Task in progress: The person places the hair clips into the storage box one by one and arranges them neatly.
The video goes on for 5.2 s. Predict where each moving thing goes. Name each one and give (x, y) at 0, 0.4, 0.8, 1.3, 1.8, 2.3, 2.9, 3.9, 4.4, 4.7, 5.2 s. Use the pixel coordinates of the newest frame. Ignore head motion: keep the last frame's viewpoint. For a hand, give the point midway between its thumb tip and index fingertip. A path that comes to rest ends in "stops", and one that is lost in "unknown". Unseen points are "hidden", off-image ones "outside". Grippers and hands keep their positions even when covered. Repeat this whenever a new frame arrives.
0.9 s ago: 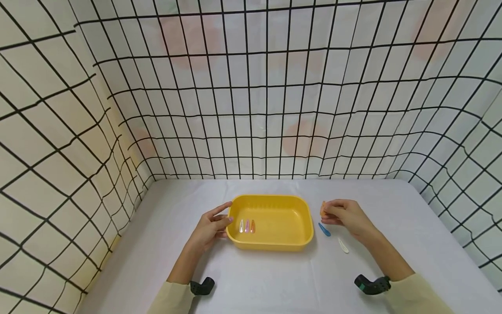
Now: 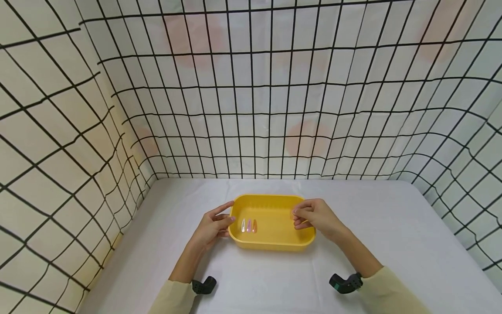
orange hair clip: (293, 215) (278, 217) (267, 222) (261, 224) stops
right hand: (296, 211) (281, 213) (270, 218) (264, 223) (265, 225) (267, 221) (279, 214) (322, 212) (338, 230) (342, 237) (345, 245)

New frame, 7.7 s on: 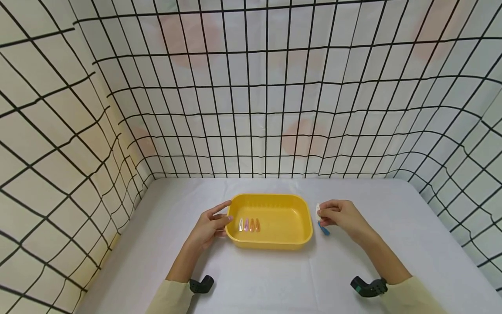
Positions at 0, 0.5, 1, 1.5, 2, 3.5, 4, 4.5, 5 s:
white hair clip: (318, 212) (299, 211) (279, 212) (265, 220) (264, 225) stops
right hand: (321, 209) (302, 209) (282, 210) (269, 219) (267, 224) (307, 208) (324, 216) (326, 225) (324, 228)

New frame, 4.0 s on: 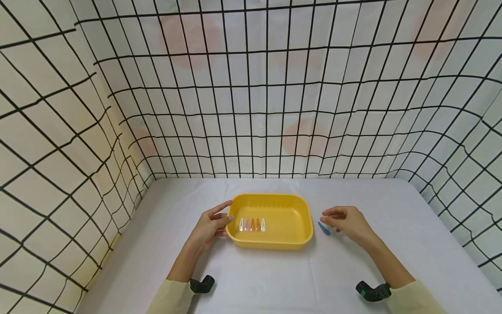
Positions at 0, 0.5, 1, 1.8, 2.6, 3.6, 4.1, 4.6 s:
blue hair clip: (324, 229) (323, 228) (323, 227) (328, 224) (321, 214) (285, 211) (271, 219) (269, 225)
right hand: (324, 216) (326, 225) (324, 228) (331, 223) (322, 210) (287, 208) (275, 217) (273, 223)

